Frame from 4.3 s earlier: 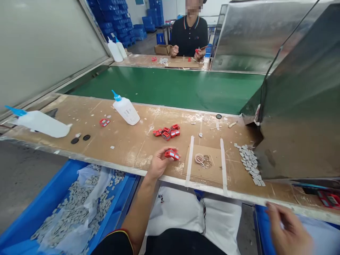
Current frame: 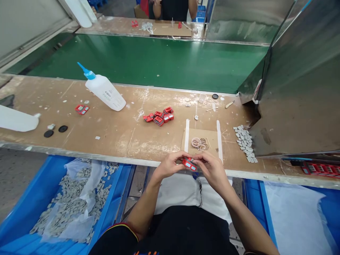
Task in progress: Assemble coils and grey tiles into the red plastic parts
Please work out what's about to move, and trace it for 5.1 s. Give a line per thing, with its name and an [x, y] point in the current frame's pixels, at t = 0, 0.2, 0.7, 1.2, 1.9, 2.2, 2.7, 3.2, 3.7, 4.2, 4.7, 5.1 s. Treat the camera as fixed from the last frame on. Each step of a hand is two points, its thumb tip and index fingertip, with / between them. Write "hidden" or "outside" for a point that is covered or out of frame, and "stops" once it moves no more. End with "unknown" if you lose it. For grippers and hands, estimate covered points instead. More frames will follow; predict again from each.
red plastic part: [189, 164] [189, 163] [189, 163] [194, 160] [189, 159] [188, 161] [267, 182] hidden hidden hidden hidden hidden
red plastic part: [159, 121] [159, 121] [159, 121] [159, 121] [159, 121] [159, 121] [159, 121] [161, 129] [177, 146] [178, 146] [177, 149] [184, 154]
left hand: [189, 167]/[192, 160] [186, 166]/[192, 162] [188, 164]/[191, 161] [189, 161]/[191, 161] [191, 165]/[193, 157] [190, 166]/[193, 159] [169, 130]/[169, 123] [167, 130]/[162, 127] [185, 151]/[183, 143] [184, 148]/[181, 139] [184, 153]/[181, 145] [189, 158]/[187, 148]
right hand: [194, 158]/[192, 162] [195, 160]/[190, 163] [193, 164]/[190, 159] [190, 163]/[189, 157] [194, 162]/[191, 161] [193, 163]/[194, 167] [268, 185]/[264, 188] unknown

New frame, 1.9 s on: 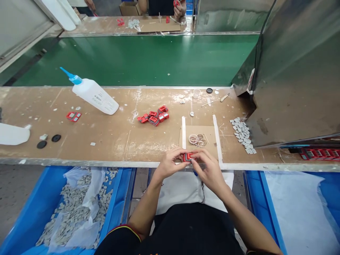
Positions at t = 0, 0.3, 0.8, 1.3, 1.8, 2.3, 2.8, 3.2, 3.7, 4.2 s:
red plastic part: [187, 157] [187, 159] [266, 173] hidden hidden hidden hidden hidden hidden hidden
red plastic part: [154, 120] [154, 120] [154, 120] [156, 130] [174, 145] [176, 144] [174, 148] [182, 152] stops
thin applicator stick: hidden hidden hidden hidden hidden [197, 138] [192, 138] [200, 137] [189, 148] [191, 149]
left hand: [190, 163]/[191, 154] [189, 163]/[192, 157] [165, 130]/[164, 122] [163, 130]/[158, 127] [183, 149]/[180, 142] [181, 146]/[178, 138] [181, 152]/[178, 143] [187, 156]/[184, 146] [188, 157]/[186, 151] [189, 157]/[187, 153]
right hand: [193, 160]/[189, 159] [192, 160]/[193, 165] [268, 175]/[264, 178] unknown

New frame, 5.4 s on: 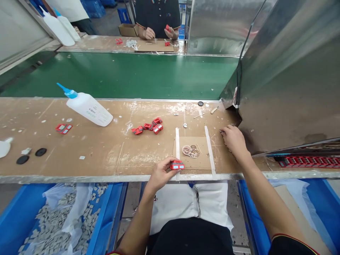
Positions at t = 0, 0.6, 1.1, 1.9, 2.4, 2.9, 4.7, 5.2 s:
red plastic part: [177, 165] [179, 169] [180, 174] [179, 173] [182, 170] [184, 169] [297, 162] hidden
red plastic part: [148, 127] [148, 127] [148, 127] [148, 127] [148, 127] [148, 127] hidden [158, 143]
small grey tile: hidden [217, 148] [183, 170] [182, 172] [184, 168] hidden hidden hidden
left hand: [181, 170]/[180, 164] [179, 174]/[183, 160] [181, 176]/[183, 169] stops
right hand: [223, 132]/[219, 133] [217, 150]/[215, 149] [186, 168]/[181, 169] [185, 173]/[181, 175] [182, 173]/[181, 165] [181, 172]/[180, 167] [288, 159]/[288, 160] [256, 177]/[253, 176]

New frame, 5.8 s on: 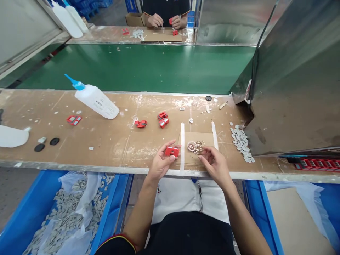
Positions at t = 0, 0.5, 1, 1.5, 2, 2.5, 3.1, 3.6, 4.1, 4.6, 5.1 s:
red plastic part: [172, 152] [177, 160] [182, 159] [183, 160] [182, 160] [182, 160] [183, 160] [182, 162] [183, 165] [184, 169] [182, 168]
thin applicator stick: [199, 151] [191, 144] [198, 146] [188, 156] [188, 156] [198, 145] hidden hidden hidden hidden hidden
small grey tile: hidden hidden hidden hidden hidden hidden hidden hidden [218, 140] [187, 164] [187, 168]
left hand: [175, 156]/[175, 141] [182, 166]/[182, 153] [186, 164]/[184, 157] [187, 164]/[185, 158] [186, 165]/[186, 158] [186, 165]/[184, 159] [185, 165]/[184, 159] [185, 166]/[184, 160] [184, 169]/[187, 157] [183, 170]/[187, 165] [182, 169]/[187, 167]
right hand: [201, 155]/[200, 150] [193, 143]/[188, 145] [203, 145]/[199, 145] [193, 155]/[188, 156] [192, 157]/[185, 158] [201, 146]/[196, 146] [232, 128]/[227, 129] [224, 139]/[218, 143] [219, 143]/[215, 144] [189, 162]/[186, 165] [190, 169]/[184, 169]

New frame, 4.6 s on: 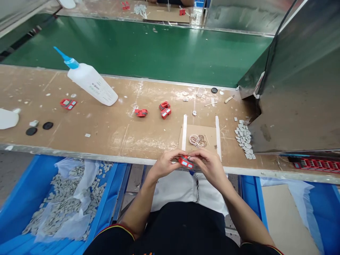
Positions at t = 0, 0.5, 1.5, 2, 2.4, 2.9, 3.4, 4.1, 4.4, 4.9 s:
red plastic part: [185, 162] [184, 161] [189, 158] [185, 158] [184, 160] [225, 191] [307, 164] hidden hidden hidden
red plastic part: [166, 113] [166, 113] [166, 113] [166, 113] [166, 113] [166, 113] [166, 113] [166, 113] [168, 114] [181, 142]
thin applicator stick: hidden hidden hidden hidden hidden hidden hidden hidden [250, 189] [220, 162]
left hand: [184, 163]/[188, 158] [183, 162]/[188, 160] [186, 161]/[187, 158] [187, 164]/[189, 157] [187, 166]/[190, 159] [209, 193]/[213, 177] [198, 187]/[196, 176] [166, 126]/[165, 114] [168, 118]/[171, 112] [186, 148]/[183, 138]
right hand: [190, 156]/[187, 158] [191, 162]/[185, 162] [187, 162]/[186, 156] [190, 161]/[189, 163] [190, 163]/[190, 165] [234, 192]/[232, 197] [300, 167]/[295, 167] [301, 192]/[289, 185] [266, 193]/[254, 183] unknown

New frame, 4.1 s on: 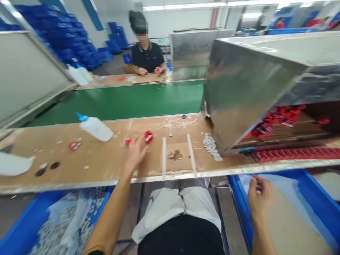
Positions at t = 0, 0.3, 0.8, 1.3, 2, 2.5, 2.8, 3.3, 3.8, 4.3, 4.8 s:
red plastic part: [149, 139] [150, 139] [160, 158] [165, 163] [163, 163] stops
thin applicator stick: hidden [218, 185] [193, 168] [174, 155] [173, 155] [171, 153] [169, 153] [172, 151] [165, 158] [165, 159] [171, 151]
left hand: [146, 147]/[145, 139] [149, 142]/[152, 137] [164, 162]/[161, 154] [167, 167]/[166, 160] [164, 168]/[165, 162] stops
right hand: [252, 176]/[250, 175] [224, 182]/[224, 180] unknown

